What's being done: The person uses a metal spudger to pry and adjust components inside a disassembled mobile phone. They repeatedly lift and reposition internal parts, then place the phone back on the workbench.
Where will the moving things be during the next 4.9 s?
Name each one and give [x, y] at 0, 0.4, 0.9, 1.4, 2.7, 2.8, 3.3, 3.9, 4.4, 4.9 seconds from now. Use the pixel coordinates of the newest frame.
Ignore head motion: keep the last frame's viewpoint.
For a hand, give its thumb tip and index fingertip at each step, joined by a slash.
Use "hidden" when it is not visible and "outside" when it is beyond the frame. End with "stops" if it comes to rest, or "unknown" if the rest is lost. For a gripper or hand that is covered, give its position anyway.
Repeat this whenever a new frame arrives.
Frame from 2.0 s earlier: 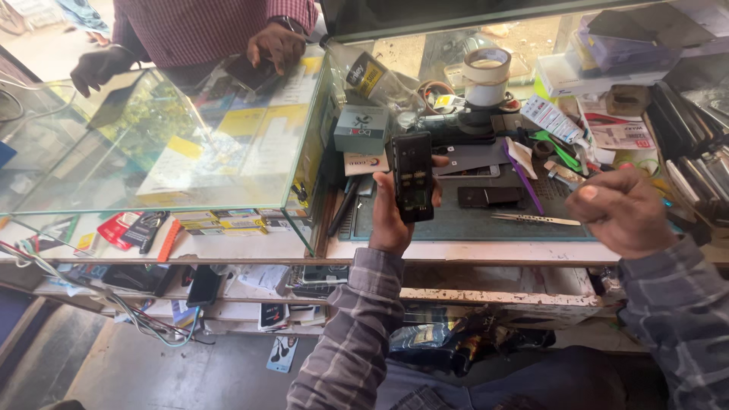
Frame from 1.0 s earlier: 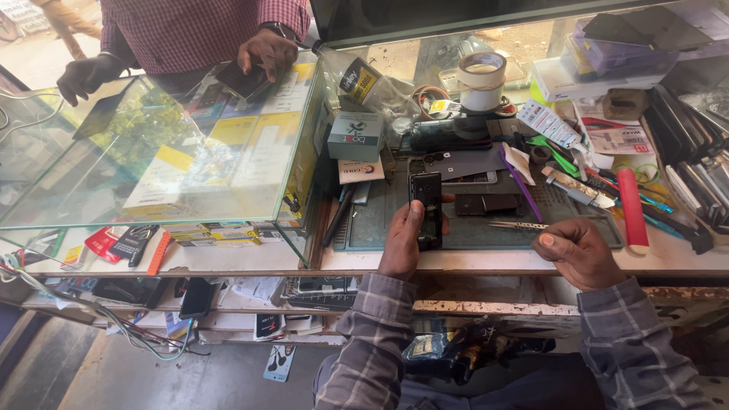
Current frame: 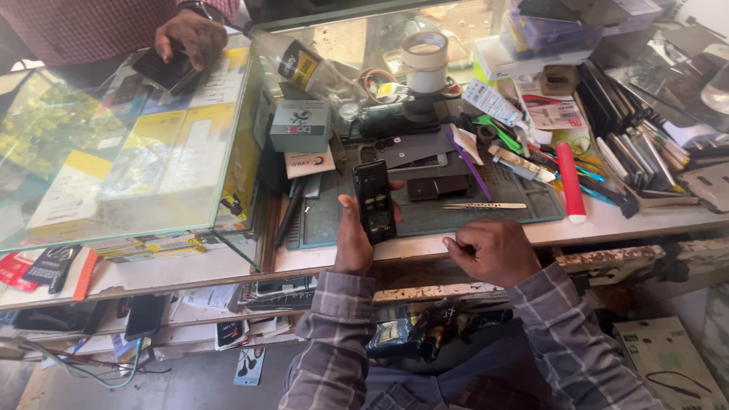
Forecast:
black opened mobile phone: [375, 202] [389, 205] [398, 206] [383, 194] [401, 198] [406, 202] [408, 198] [426, 208] stops
metal tweezers: [485, 206] [485, 206] [485, 206] [474, 203] [511, 198] [516, 201] [537, 194] [497, 230] [479, 241] [478, 243]
left hand: [340, 196]/[399, 185] [370, 202]/[405, 194] [381, 199]/[412, 197] [364, 186]/[397, 176] [392, 196]/[399, 179] [399, 198]/[402, 187] [402, 199]/[399, 182] [419, 211]/[398, 183] [416, 208]/[412, 185] [417, 208]/[413, 187]
right hand: [448, 242]/[475, 250] [447, 243]/[474, 252] [449, 241]/[478, 253] [474, 206]/[488, 201] [520, 191]/[523, 184] [538, 189]/[542, 184] [550, 191]/[556, 172] [490, 216]/[483, 206] [466, 237]/[468, 229] [465, 238]/[465, 231]

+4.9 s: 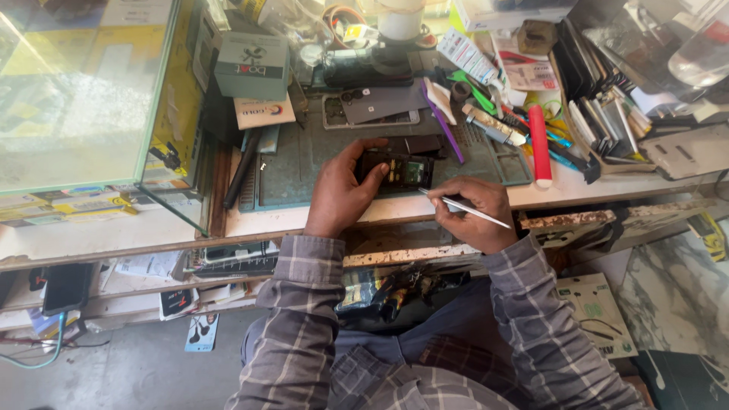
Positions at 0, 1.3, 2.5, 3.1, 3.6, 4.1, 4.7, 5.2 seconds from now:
metal tweezers: [466, 208] [473, 203] [471, 205] [469, 207] [472, 210] [472, 212] [479, 198] [468, 199]
left hand: [386, 166]/[382, 142] [385, 166]/[384, 142] [396, 185]/[383, 136] [397, 192]/[386, 146] [400, 195]/[389, 152] [400, 196]/[389, 152] [400, 191]/[392, 146] [397, 191]/[391, 148]
right hand: [435, 201]/[435, 193] [437, 195]/[437, 191] [436, 194]/[437, 189] [434, 197]/[435, 191] [435, 199]/[435, 192] [434, 199]/[434, 191] [447, 187]/[448, 183] [436, 193]/[439, 186]

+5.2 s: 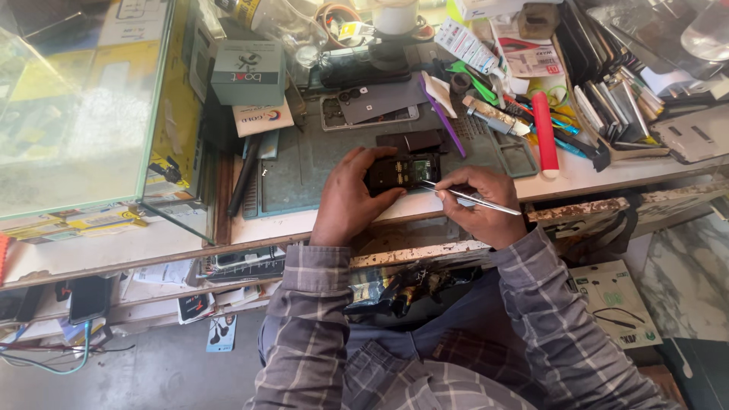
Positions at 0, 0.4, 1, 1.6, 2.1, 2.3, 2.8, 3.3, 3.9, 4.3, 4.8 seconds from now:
metal tweezers: [473, 198] [467, 199] [477, 194] [480, 180] [471, 184] [465, 185] [476, 184] [470, 182] [468, 185] stops
left hand: [400, 195]/[392, 151] [400, 194]/[391, 151] [402, 192]/[385, 136] [402, 187]/[393, 138] stops
right hand: [440, 194]/[442, 187] [439, 195]/[441, 188] [447, 188]/[449, 185] [457, 175]/[457, 160] [449, 178]/[448, 163] stops

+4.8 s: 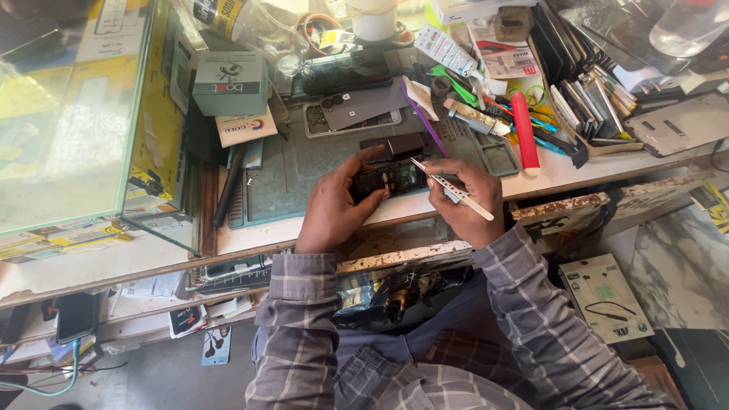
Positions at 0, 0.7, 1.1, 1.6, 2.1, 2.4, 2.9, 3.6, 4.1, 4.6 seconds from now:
metal tweezers: [452, 189] [459, 187] [461, 189] [491, 176] [487, 184] [480, 181] [472, 183] [469, 185] [470, 186] [466, 191]
left hand: [385, 195]/[380, 145] [389, 198]/[376, 143] [393, 204]/[377, 146] [393, 202]/[371, 156] [397, 202]/[379, 161] [397, 201]/[380, 161] [395, 200]/[378, 162] [396, 200]/[378, 163] [395, 200]/[377, 162] [398, 204]/[382, 165]
right hand: [431, 182]/[429, 166] [437, 177]/[437, 164] [437, 179]/[438, 167] [491, 163]/[464, 158] [494, 170]/[457, 163] [468, 171]/[455, 159] [458, 173]/[448, 162] [448, 173]/[446, 162] [448, 172]/[443, 162] [446, 178]/[443, 167]

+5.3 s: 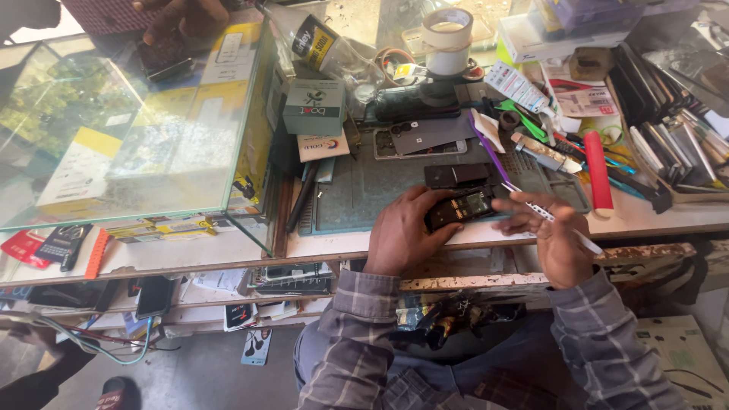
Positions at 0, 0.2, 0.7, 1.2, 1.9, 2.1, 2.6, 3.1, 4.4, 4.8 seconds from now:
metal tweezers: [552, 219] [521, 234] [516, 239] [515, 239] [512, 241] [513, 242] [533, 234] [584, 263] [643, 211] [602, 205]
right hand: [558, 215]/[514, 200] [498, 231]/[487, 221] [486, 233]/[482, 224] [483, 233]/[480, 223] [482, 236]/[480, 226] [482, 236]/[480, 226] [498, 236]/[498, 218] [538, 268]/[548, 256] [640, 226]/[651, 240] [614, 222]/[617, 241]

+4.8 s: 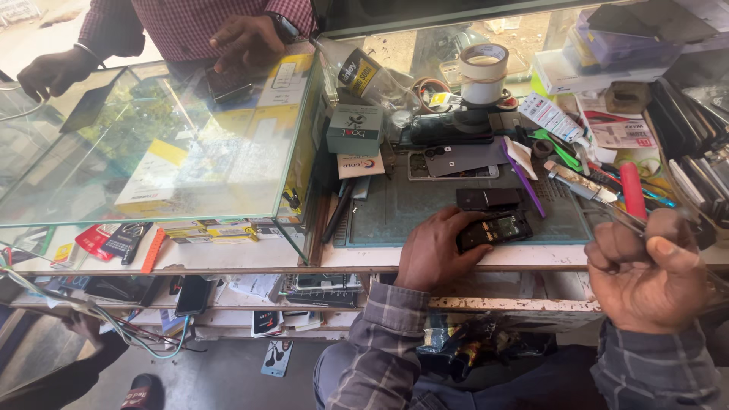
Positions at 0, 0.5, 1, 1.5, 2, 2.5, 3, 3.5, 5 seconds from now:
metal tweezers: [644, 231] [630, 255] [571, 254] [589, 238] [593, 243] [588, 241] [520, 189] [521, 188] [598, 232]
black phone battery: [502, 197] [502, 197] [502, 197] [502, 197] [502, 197] [502, 197] [502, 194] [505, 194] [553, 217]
left hand: [487, 249]/[478, 214] [485, 251]/[477, 219] [487, 257]/[481, 220] [486, 248]/[477, 211] [485, 242]/[479, 206] [486, 245]/[477, 205] [484, 243]/[477, 209] [488, 243]/[482, 208] [476, 228]/[478, 201]
right hand: [656, 249]/[660, 269] [708, 300]/[595, 229] [544, 239]/[539, 235] [567, 225]/[562, 202] [567, 229]/[556, 214] [566, 212]/[555, 197] [496, 201]/[504, 178] [497, 197]/[500, 177] [549, 219]/[563, 204]

